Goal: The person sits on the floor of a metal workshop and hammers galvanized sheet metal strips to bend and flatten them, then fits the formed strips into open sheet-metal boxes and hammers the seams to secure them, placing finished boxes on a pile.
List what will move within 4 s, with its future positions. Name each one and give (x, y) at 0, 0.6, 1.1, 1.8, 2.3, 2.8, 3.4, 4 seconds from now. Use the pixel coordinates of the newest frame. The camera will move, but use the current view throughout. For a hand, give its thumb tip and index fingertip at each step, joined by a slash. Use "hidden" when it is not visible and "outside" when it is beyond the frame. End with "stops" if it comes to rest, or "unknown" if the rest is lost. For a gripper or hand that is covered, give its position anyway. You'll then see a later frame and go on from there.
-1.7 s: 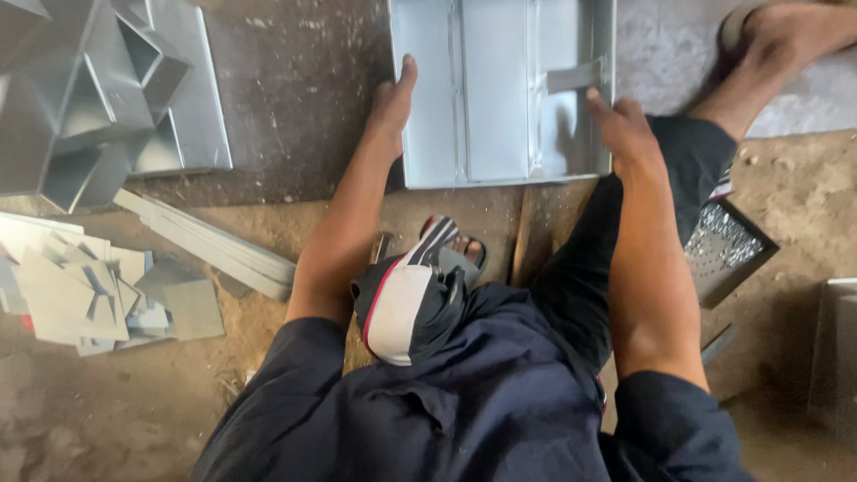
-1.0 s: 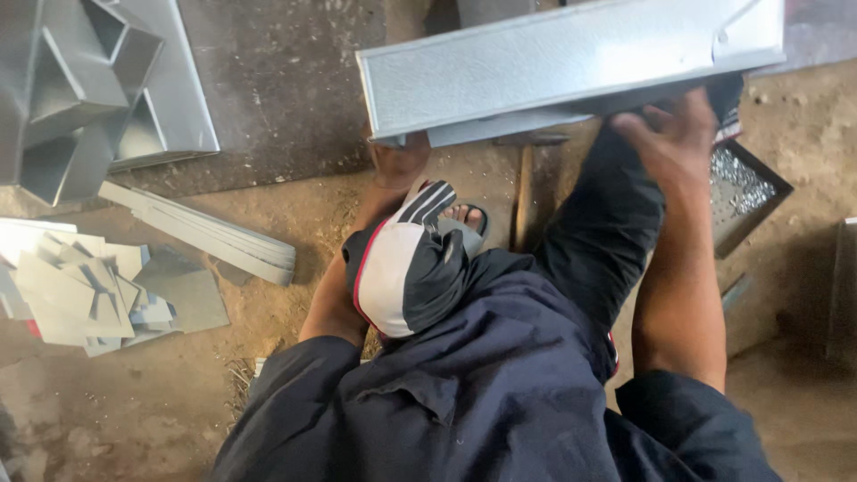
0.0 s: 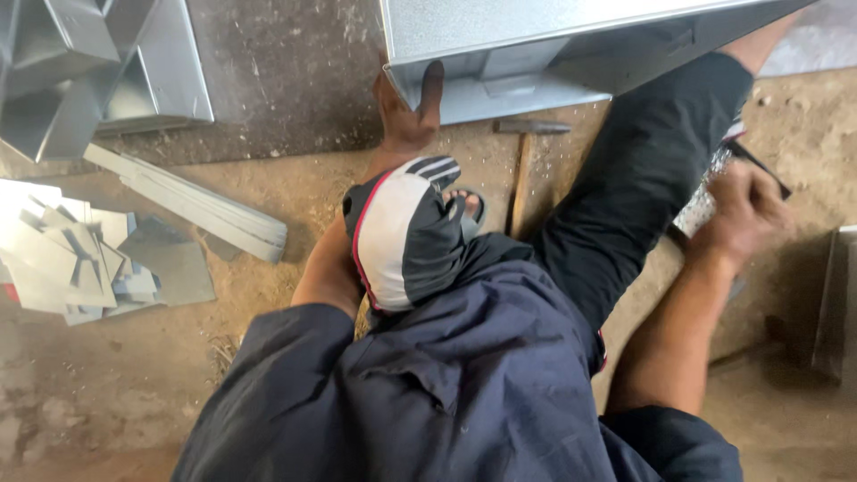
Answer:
open galvanized sheet-metal box: (562, 47) (552, 40) (548, 46) (543, 54) (584, 42) (581, 41) (579, 37) outside
wooden-handled hammer: (524, 169) (524, 169) (524, 169) (556, 177) (552, 140) (549, 133) (588, 184) (527, 159)
left hand: (435, 71)/(425, 56) (431, 38)/(419, 12) unknown
right hand: (725, 168)/(721, 170) (515, 133)/(514, 130) (525, 107)/(527, 105) (563, 209)/(557, 229) (551, 174)/(546, 197) (557, 170)/(539, 197) (555, 190)/(549, 194) (518, 164)/(509, 169)

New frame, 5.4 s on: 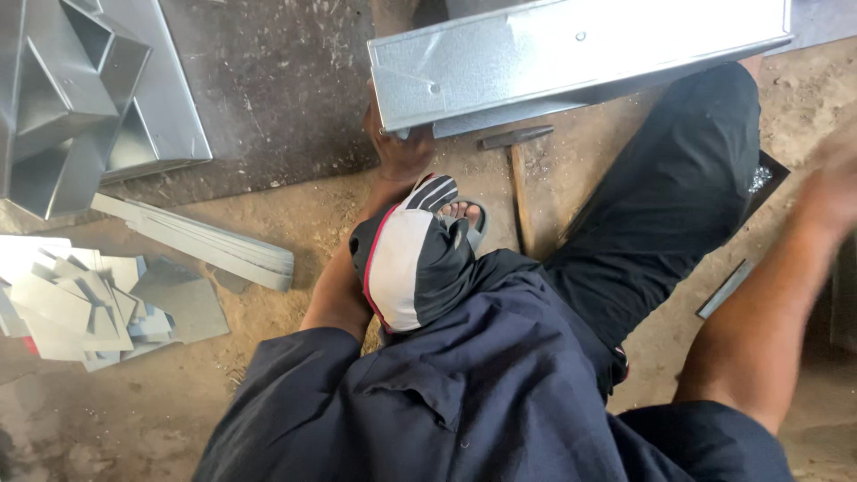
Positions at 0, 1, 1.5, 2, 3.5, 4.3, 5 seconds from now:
open galvanized sheet-metal box: (576, 64) (570, 60) (521, 69) hidden (547, 75) (553, 78) (469, 3)
wooden-handled hammer: (520, 185) (520, 185) (520, 185) (520, 185) (531, 158) (574, 212) (531, 181)
left hand: (428, 106)/(405, 81) (429, 106)/(403, 83) (415, 64)/(405, 50) unknown
right hand: (814, 152)/(819, 142) (763, 173)/(767, 168) (507, 145)/(505, 144) (507, 130)/(513, 124) (540, 194)/(540, 201) (541, 198)/(540, 211) (563, 99)/(557, 91)

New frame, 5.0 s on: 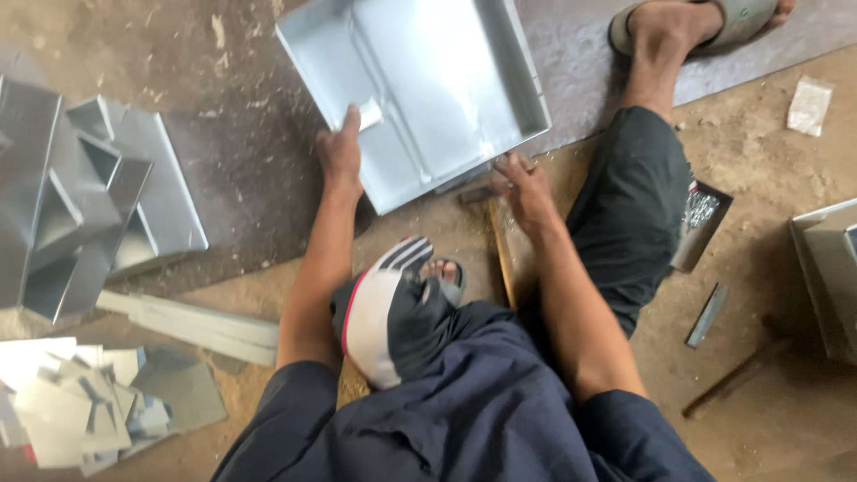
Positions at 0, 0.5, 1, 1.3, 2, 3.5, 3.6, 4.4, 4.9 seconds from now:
open galvanized sheet-metal box: (415, 91) (467, 67) outside hidden hidden hidden hidden hidden hidden
wide metal panel with folded edges: hidden hidden hidden hidden hidden hidden (305, 480) (308, 479) outside
left hand: (355, 107)/(361, 111) (388, 107)/(411, 98) (518, 199)/(539, 164) (465, 227)/(482, 206) (356, 257)/(366, 241) (64, 352)/(68, 367) (154, 410)/(155, 420) (320, 441)/(297, 468) outside
right hand: (509, 154)/(507, 147) (529, 162)/(533, 149) outside outside (734, 279)/(722, 290) (499, 251)/(506, 250) (510, 257)/(514, 255) (480, 267)/(484, 268) (457, 262)/(467, 266)

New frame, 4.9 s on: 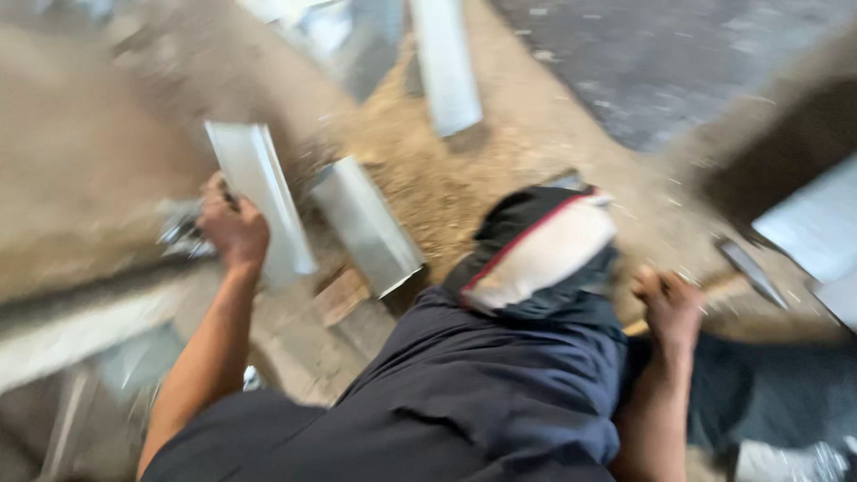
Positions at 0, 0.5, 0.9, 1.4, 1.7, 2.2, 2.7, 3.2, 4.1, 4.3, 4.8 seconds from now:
wooden-handled hammer: (716, 289) (716, 289) (716, 289) (716, 289) (716, 289) (716, 289) (716, 289) (716, 289) (806, 303) (849, 335) (850, 288)
wide metal panel with folded edges: (261, 201) (694, 108) (708, 97) stops
narrow galvanized metal strip: hidden hidden hidden (441, 52) (425, 59) (498, 57) (649, 135) (652, 195) (679, 167) stops
left hand: (247, 192)/(233, 170) (689, 72)/(711, 34) (521, 73)/(516, 42) (446, 110)/(431, 96) (435, 117)/(434, 113) (555, 81)/(560, 88) (654, 168)/(633, 187) (680, 232)/(691, 203) (740, 202)/(760, 178) (743, 204)/(756, 180) (741, 204)/(754, 184)
right hand: (643, 271)/(638, 279) (648, 213)/(647, 217) (631, 221)/(624, 225) (603, 223)/(602, 221) (617, 220)/(614, 224) (590, 158)/(641, 102) (679, 216)/(732, 198) (728, 288)/(785, 274) (752, 323)/(733, 339) (788, 354)/(768, 349) (791, 321)/(760, 325)

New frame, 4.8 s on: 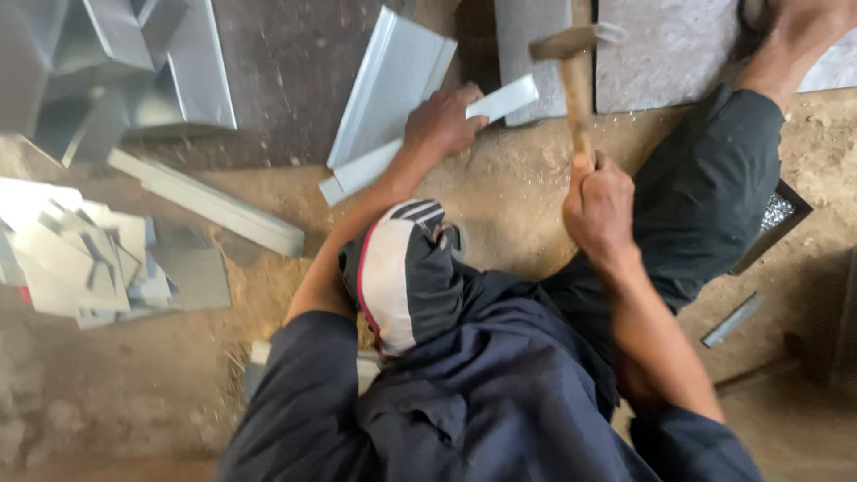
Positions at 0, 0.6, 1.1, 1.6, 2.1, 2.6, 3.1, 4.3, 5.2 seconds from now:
wooden-handled hammer: (578, 104) (595, 168) (570, 180) (555, 163) (555, 163) (555, 163) (555, 163) (597, 118) (582, 121)
narrow galvanized metal strip: (428, 139) (426, 86) (405, 94) (406, 69) (488, 83) (534, 143) (526, 92) (484, 118) (481, 120)
left hand: (484, 121)/(478, 104) (423, 94)/(414, 79) (406, 101)/(394, 87) (412, 88)/(404, 73) (493, 148)/(464, 40) (532, 185)/(542, 107) (531, 105)/(526, 72) (511, 102)/(492, 101) (512, 103)/(492, 101)
right hand: (578, 155)/(576, 172) (592, 199)/(577, 230) (556, 222)/(580, 201) (488, 202)/(489, 185) (479, 166)/(472, 161) (531, 162)/(523, 149) (587, 103)/(574, 119) (592, 162)/(593, 185) (587, 167)/(588, 190)

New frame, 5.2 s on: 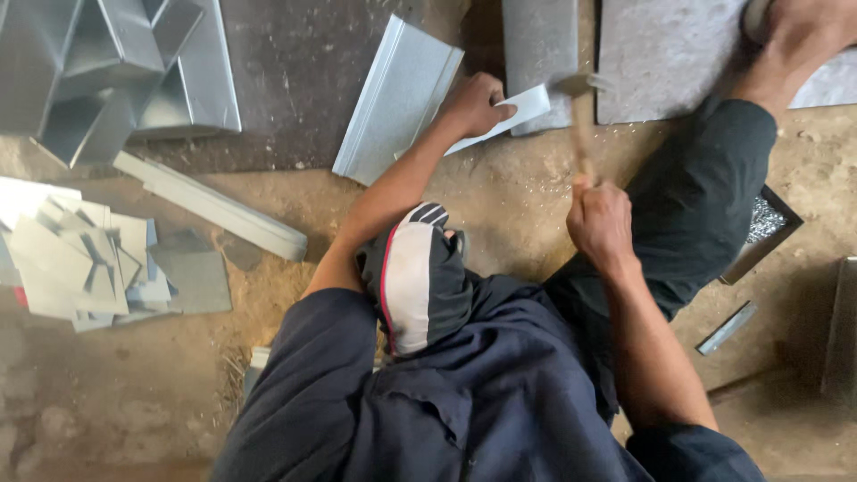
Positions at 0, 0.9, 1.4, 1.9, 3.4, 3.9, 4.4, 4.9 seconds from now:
wooden-handled hammer: (583, 134) (576, 182) (575, 184) (579, 182) (560, 176) stops
wide metal panel with folded edges: (398, 102) (398, 102) (389, 101) (365, 83) (314, 85) stops
narrow galvanized metal strip: (482, 129) (397, 89) (386, 86) (360, 73) (301, 83) stops
narrow galvanized metal strip: hidden hidden hidden hidden (234, 214) (238, 214) (206, 201) (202, 208)
left hand: (512, 112)/(493, 110) (393, 69)/(390, 48) (392, 105)/(381, 87) (374, 75)/(355, 49) (285, 261)/(264, 267) (296, 241)/(277, 245) (289, 236)/(285, 239) (281, 250)/(267, 254)
right hand: (586, 178)/(588, 200) (555, 199)/(556, 213) (554, 209)/(557, 224) (559, 207)/(562, 221) (573, 183)/(582, 191) (578, 186)/(581, 192) (565, 175)/(575, 182) (560, 174)/(569, 175)

